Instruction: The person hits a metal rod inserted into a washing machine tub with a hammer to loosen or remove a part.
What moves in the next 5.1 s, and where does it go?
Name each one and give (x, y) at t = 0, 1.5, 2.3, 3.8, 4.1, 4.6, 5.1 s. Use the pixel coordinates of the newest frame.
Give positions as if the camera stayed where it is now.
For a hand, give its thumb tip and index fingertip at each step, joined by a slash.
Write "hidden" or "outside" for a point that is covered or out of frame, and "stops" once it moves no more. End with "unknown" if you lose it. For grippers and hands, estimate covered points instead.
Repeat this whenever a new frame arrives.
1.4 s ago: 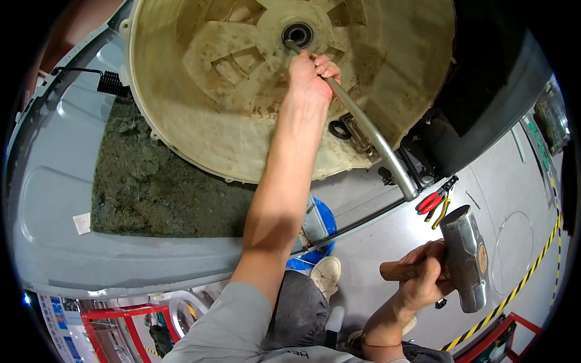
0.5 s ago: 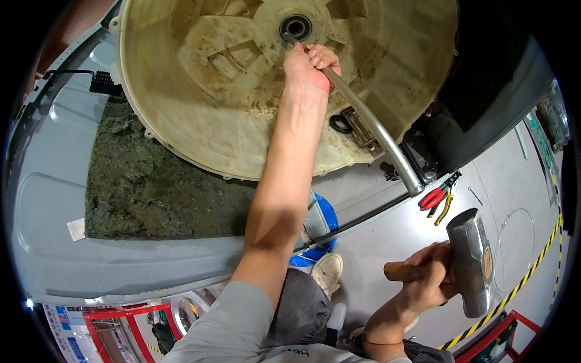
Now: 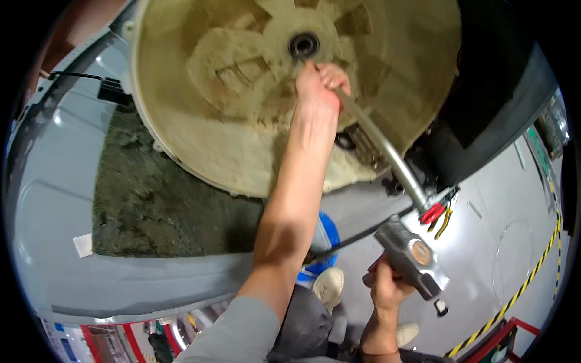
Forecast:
long steel rod: (369, 127) (355, 127) (362, 133) (372, 127) (369, 128) (368, 131) (363, 125)
wooden-handled sledge hammer: (406, 261) (441, 270) (448, 292) (456, 313) (441, 268) (452, 283) (450, 283)
left hand: (305, 64)/(317, 70) (299, 64)/(311, 70) (313, 69)/(325, 76) (314, 69)/(329, 74) (313, 68)/(328, 74) (321, 62)/(336, 70) (322, 55)/(335, 62)
right hand: (386, 253)/(389, 246) (415, 260)/(420, 251) (429, 278)/(436, 271) (448, 288)/(435, 291) (421, 255)/(431, 246) (441, 267)/(448, 261) (435, 267)/(440, 262)

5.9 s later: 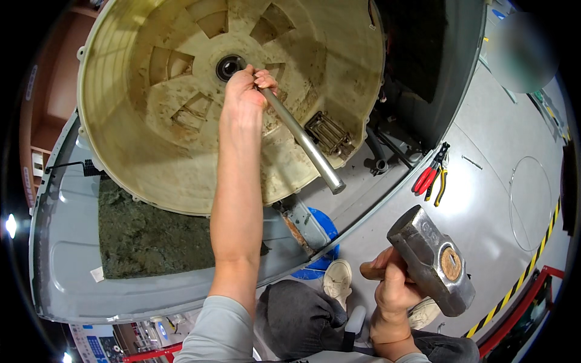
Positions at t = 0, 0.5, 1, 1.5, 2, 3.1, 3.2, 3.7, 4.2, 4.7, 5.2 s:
long steel rod: (290, 123) (300, 116) (298, 122) (300, 119) (295, 124) (289, 120) (289, 118) (286, 109) (290, 108) (283, 119) (296, 121)
wooden-handled sledge hammer: (421, 263) (422, 298) (425, 280) (420, 275) (394, 253) (410, 271) (409, 271) (410, 272) (415, 325) (413, 287) (420, 278)
left hand: (249, 67)/(255, 71) (251, 68)/(253, 71) (250, 71)/(253, 74) (252, 66)/(256, 70) (252, 71)/(256, 75) (238, 70)/(243, 74) (237, 69)/(242, 73) (233, 64)/(237, 68) (230, 66)/(235, 70) (237, 73)/(242, 76) (237, 71)/(245, 74)
right hand: (385, 259)/(384, 251) (372, 268)/(381, 260) (405, 263)/(401, 261) (396, 261)/(397, 253) (365, 249)/(364, 240) (383, 259)/(392, 243) (383, 258)/(392, 241) (383, 261)/(389, 247) (400, 310)/(383, 311) (390, 263)/(386, 254) (400, 260)/(397, 253)

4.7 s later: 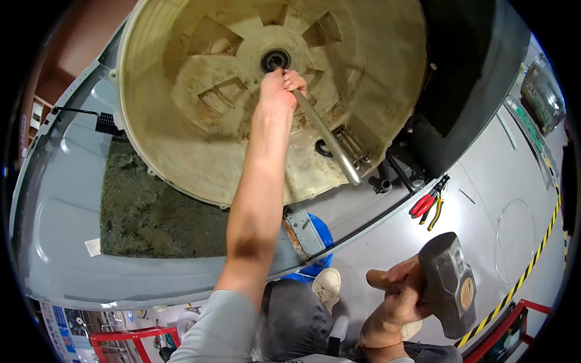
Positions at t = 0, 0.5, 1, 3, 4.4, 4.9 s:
long steel rod: (317, 122) (332, 127) (331, 124) (404, 163) (412, 220) (399, 233)
wooden-handled sledge hammer: (435, 285) (441, 278) (443, 277) (537, 147) (441, 272) (438, 271)
left hand: (282, 66)/(289, 70) (287, 64)/(297, 69) (282, 62)/(294, 66) (412, 115)/(408, 140) (423, 222)/(407, 234) (413, 230)/(400, 246)
right hand: (418, 264)/(415, 256) (426, 262)/(421, 257) (426, 264)/(420, 265) (531, 159)/(531, 159) (443, 276)/(447, 275) (440, 279)/(445, 277)

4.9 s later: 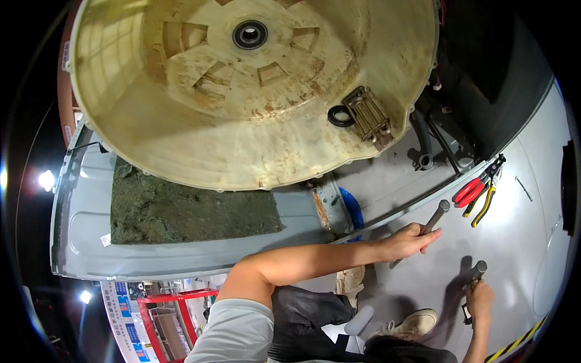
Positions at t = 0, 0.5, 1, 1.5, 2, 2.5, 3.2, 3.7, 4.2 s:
long steel rod: (422, 233) (426, 240) (419, 203) (399, 184) (337, 157) (301, 121) (293, 119) (334, 98) (326, 107)
wooden-handled sledge hammer: (473, 280) (474, 279) (473, 282) (465, 285) (430, 273) (346, 191) (318, 177) (373, 196) (372, 238)
left hand: (440, 232)/(422, 250) (445, 240)/(425, 255) (439, 165)/(431, 192) (369, 93)/(383, 119) (289, 67)/(304, 77) (276, 65)/(288, 61) (270, 69)/(286, 61) (269, 59)/(283, 58) (262, 64)/(270, 64)
right hand: (472, 290)/(478, 289) (473, 288)/(477, 288) (471, 290)/(476, 293) (448, 292)/(454, 282) (385, 296)/(411, 271) (316, 214)/(337, 193) (292, 197)/(316, 180) (328, 202)/(363, 181) (327, 231)/(364, 211)

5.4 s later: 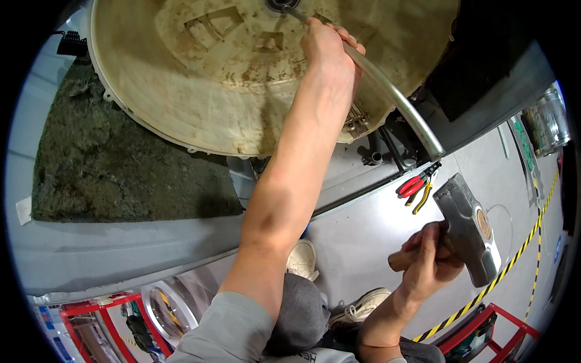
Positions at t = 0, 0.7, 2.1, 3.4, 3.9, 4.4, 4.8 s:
long steel rod: (372, 73) (375, 73) (378, 91) (364, 63) (370, 57) (376, 57) (380, 50)
wooden-handled sledge hammer: (457, 237) (478, 309) (480, 257) (472, 268) (482, 327) (480, 335) (480, 305)
left hand: (318, 25)/(333, 30) (315, 22)/(334, 27) (309, 21)/(338, 31) outside/(315, 2) outside/(319, 1) outside/(327, 0) outside
right hand: (435, 228)/(444, 222) (482, 286)/(458, 295) (462, 242)/(461, 240) (459, 255)/(458, 244) (485, 317)/(461, 312) (480, 328)/(464, 317) (479, 247)/(462, 258)

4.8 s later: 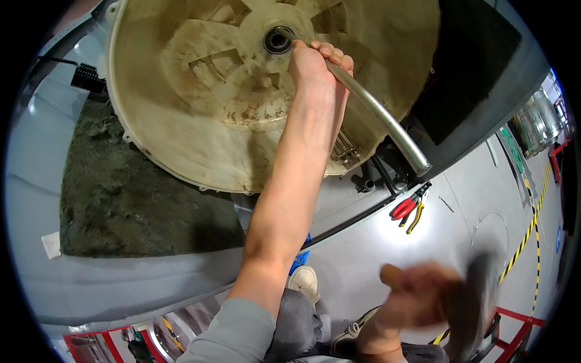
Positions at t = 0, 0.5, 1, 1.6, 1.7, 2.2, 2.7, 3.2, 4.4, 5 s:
long steel rod: (361, 93) (358, 100) (350, 102) (361, 98) (357, 96) (359, 94) (359, 103) (350, 119) (355, 109) (349, 115)
wooden-handled sledge hammer: (456, 301) (461, 286) (458, 282) (451, 309) (431, 229) (471, 324) (453, 267) (457, 262) (443, 262) (445, 261)
left hand: (296, 42)/(316, 48) (290, 49)/(311, 52) (287, 48)/(306, 52) (293, 44)/(315, 49) (289, 53)/(312, 58) (288, 45)/(312, 48) (295, 49)/(318, 56) (309, 63)/(328, 75) (305, 51)/(324, 62) (301, 54)/(321, 64)
right hand: (449, 256)/(435, 266) (442, 271)/(441, 267) (441, 266)/(446, 257) (438, 287)/(428, 278) (403, 219)/(403, 221) (473, 315)/(443, 316) (437, 254)/(437, 253) (444, 250)/(444, 247) (436, 248)/(420, 255) (426, 248)/(422, 250)

